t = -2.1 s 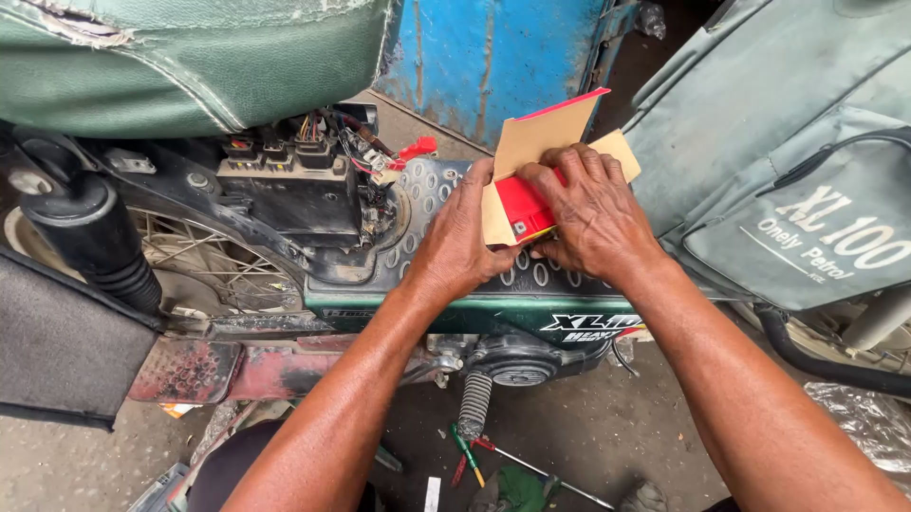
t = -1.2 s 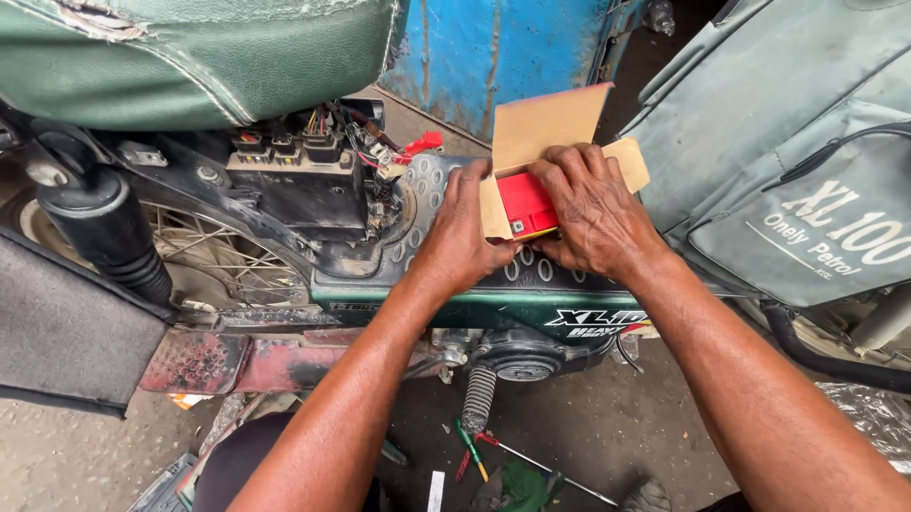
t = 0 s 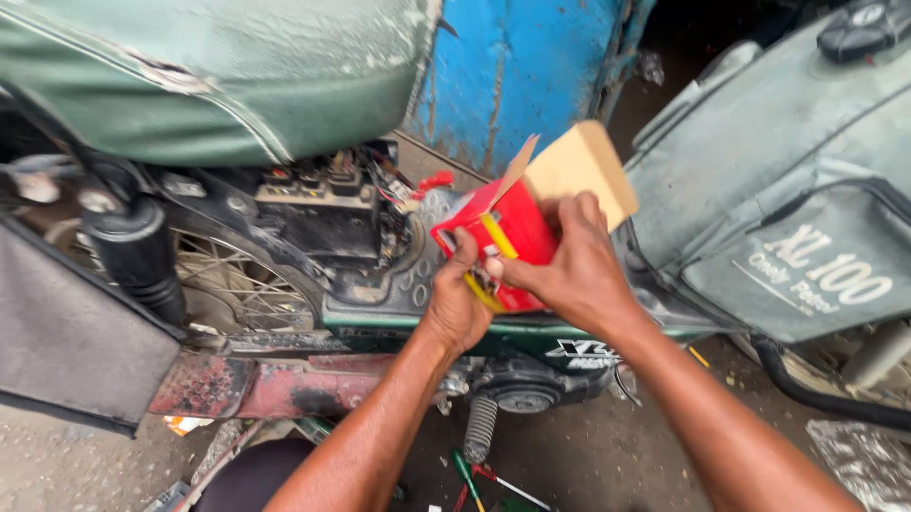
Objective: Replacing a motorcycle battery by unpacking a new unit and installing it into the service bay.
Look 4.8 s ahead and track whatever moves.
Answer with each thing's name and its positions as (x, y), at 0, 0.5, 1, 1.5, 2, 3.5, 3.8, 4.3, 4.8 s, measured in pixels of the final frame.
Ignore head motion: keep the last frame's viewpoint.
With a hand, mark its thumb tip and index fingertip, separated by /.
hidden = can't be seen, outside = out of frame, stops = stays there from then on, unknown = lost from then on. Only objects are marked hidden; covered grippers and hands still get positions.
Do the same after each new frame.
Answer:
red Exide cardboard box: (510, 239) (515, 245) (526, 230) (517, 221) (477, 233) (544, 418) (590, 454) outside outside
red motorcycle battery: hidden hidden hidden (509, 310) (583, 250) (536, 269) (536, 269) (561, 280) (555, 268)
small scraper blade with blue band: hidden hidden hidden hidden hidden hidden (618, 274) (618, 274) (612, 300)
left hand: (462, 230)/(515, 216) (444, 212)/(507, 212) (535, 194)/(493, 191) (526, 180)/(447, 148) (454, 190)/(457, 187) (527, 376)/(535, 382) (575, 428)/(565, 431) (534, 315)/(506, 220) (534, 301)/(516, 214)
right hand: (497, 268)/(548, 212) (529, 263)/(540, 223) (594, 224)/(527, 213) (591, 241)/(525, 218) (607, 215)/(579, 209) (595, 346)/(588, 296) (635, 509)/(586, 400) (629, 331)/(632, 326) (616, 297)/(622, 273)

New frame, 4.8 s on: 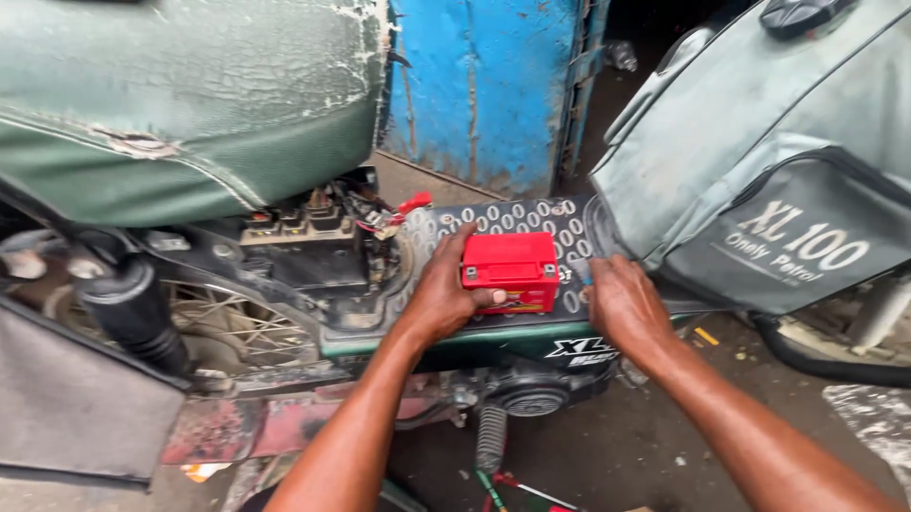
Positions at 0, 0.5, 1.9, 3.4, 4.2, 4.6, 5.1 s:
red motorcycle battery: (510, 273) (508, 266) (488, 283) (491, 284) (485, 281) stops
small scraper blade with blue band: (585, 293) (604, 280) (550, 238) (547, 239) (551, 237) (545, 243) (544, 235)
left hand: (505, 304)/(477, 222) (503, 263)/(465, 226) (490, 271)/(484, 236) stops
right hand: (589, 289)/(592, 265) (597, 292)/(604, 277) (568, 243)/(561, 234) stops

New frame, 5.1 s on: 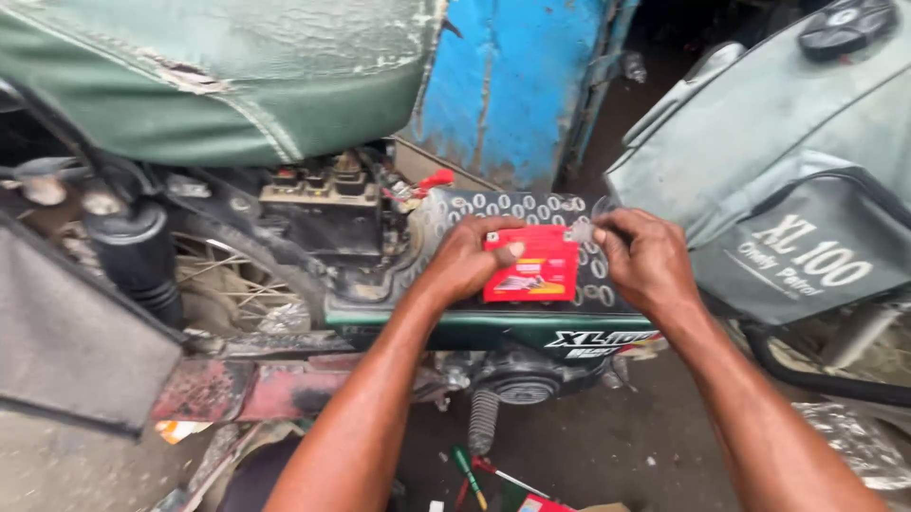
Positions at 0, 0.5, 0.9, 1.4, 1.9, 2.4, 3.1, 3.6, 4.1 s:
red motorcycle battery: (531, 265) (530, 272) (533, 266) (527, 267) (531, 268) (534, 268) (530, 266) (518, 279) (514, 276)
small scraper blade with blue band: (582, 232) (600, 235) (583, 233) (597, 236) (587, 225) (588, 234) (552, 227) hidden hidden
left hand: (520, 258)/(520, 231) (523, 254)/(520, 229) (524, 262)/(524, 240) (517, 252)/(516, 225) (518, 247)/(521, 226) (521, 243)/(522, 228) (523, 256)/(489, 210) (528, 267)/(507, 226) (518, 267)/(509, 247)
right hand: (602, 238)/(599, 228) (612, 236)/(612, 225) (605, 240)/(602, 230) (609, 239)/(607, 228) (604, 226)/(608, 217) (601, 234)/(602, 229) (569, 236)/(571, 227) (513, 231)/(506, 224) (504, 234)/(497, 225)

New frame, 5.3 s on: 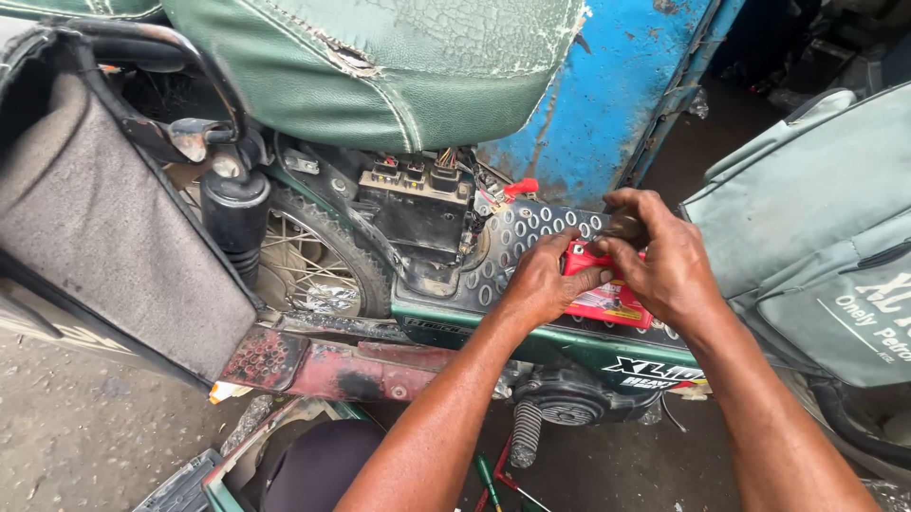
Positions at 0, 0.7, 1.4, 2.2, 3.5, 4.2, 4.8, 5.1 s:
red motorcycle battery: (604, 287) (602, 287) (597, 286) (591, 284) (590, 283) (599, 287) (615, 289) (586, 228)
small scraper blade with blue band: (619, 228) (610, 214) (610, 218) (617, 225) (608, 222) (618, 231) (729, 278) hidden
left hand: (611, 280)/(570, 230) (607, 277)/(589, 240) (607, 277)/(590, 242) (607, 277)/(575, 232) (606, 273)/(590, 236) (610, 277)/(589, 237) (618, 296)/(591, 250) (594, 231)/(555, 200)
right hand: (607, 239)/(611, 204) (599, 228)/(599, 225) (598, 232)/(600, 228) (603, 232)/(611, 233) (584, 239)/(590, 240) (601, 236)/(608, 239) (722, 269)/(720, 269) (678, 313)/(660, 292)

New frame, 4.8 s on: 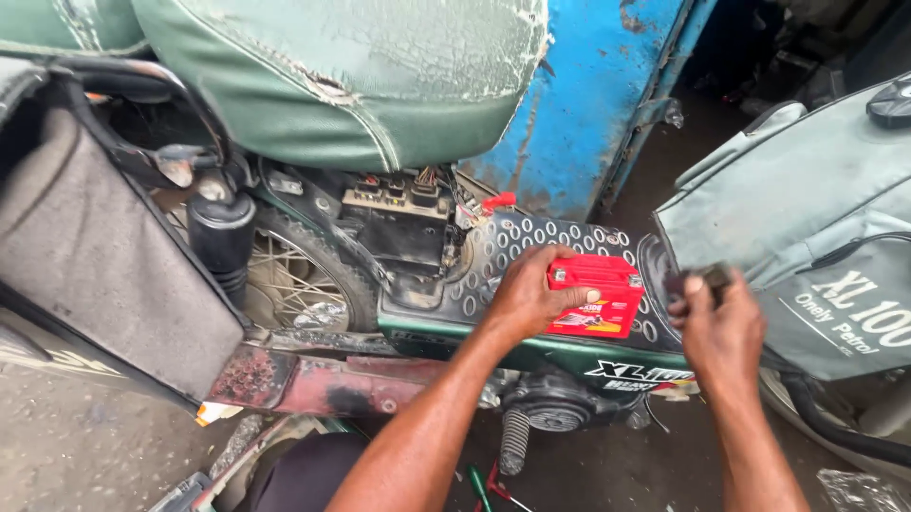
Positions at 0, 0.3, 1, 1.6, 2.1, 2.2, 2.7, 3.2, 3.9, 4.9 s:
red motorcycle battery: (592, 296) (562, 237) (577, 280) (573, 280) (572, 280) (573, 279) (572, 280) (571, 274) stops
small scraper blade with blue band: (697, 282) hidden hidden hidden (646, 333) stops
small metal terminal nut: hidden (603, 297) (613, 291) (621, 286) (618, 279) (619, 278) (617, 278) (616, 279) (602, 279) (599, 280)
left hand: (595, 302)/(568, 258) (569, 240)/(531, 211) (578, 292)/(553, 246) (570, 303)/(551, 251) (569, 304)/(551, 249) (569, 303)/(550, 250) (568, 303)/(551, 251) (556, 284)/(555, 227) (549, 278)/(560, 231) (549, 284)/(559, 229)
right hand: (692, 273)/(690, 273) (654, 317)/(636, 297) (611, 304)/(613, 289) (624, 289)/(626, 276) (623, 280)/(626, 265) (624, 282)/(627, 266) (622, 283)/(623, 267) (621, 283)/(616, 274) (609, 284)/(607, 281) (607, 289)/(608, 284)

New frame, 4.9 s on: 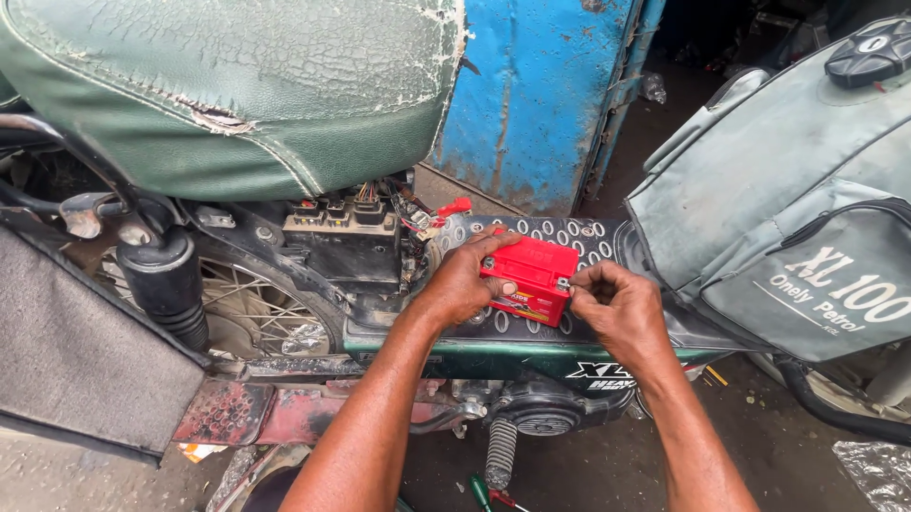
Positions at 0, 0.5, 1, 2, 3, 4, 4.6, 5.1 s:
red motorcycle battery: (530, 280) (537, 281) (547, 285) (539, 281) (527, 278) (516, 269) (525, 270) (520, 262)
left hand: (514, 294)/(520, 235) (520, 295)/(519, 237) (548, 308)/(552, 238) (540, 308)/(547, 241) (504, 298)/(493, 220) (497, 287)/(495, 275) (493, 299)/(490, 299) (496, 285)/(489, 287)
right hand: (575, 293)/(575, 288) (579, 287)/(578, 286) (574, 296)/(583, 264) (558, 302)/(561, 292) (615, 288)/(613, 277) (541, 309)/(538, 305) (528, 303)/(526, 293) (519, 290)/(525, 255)

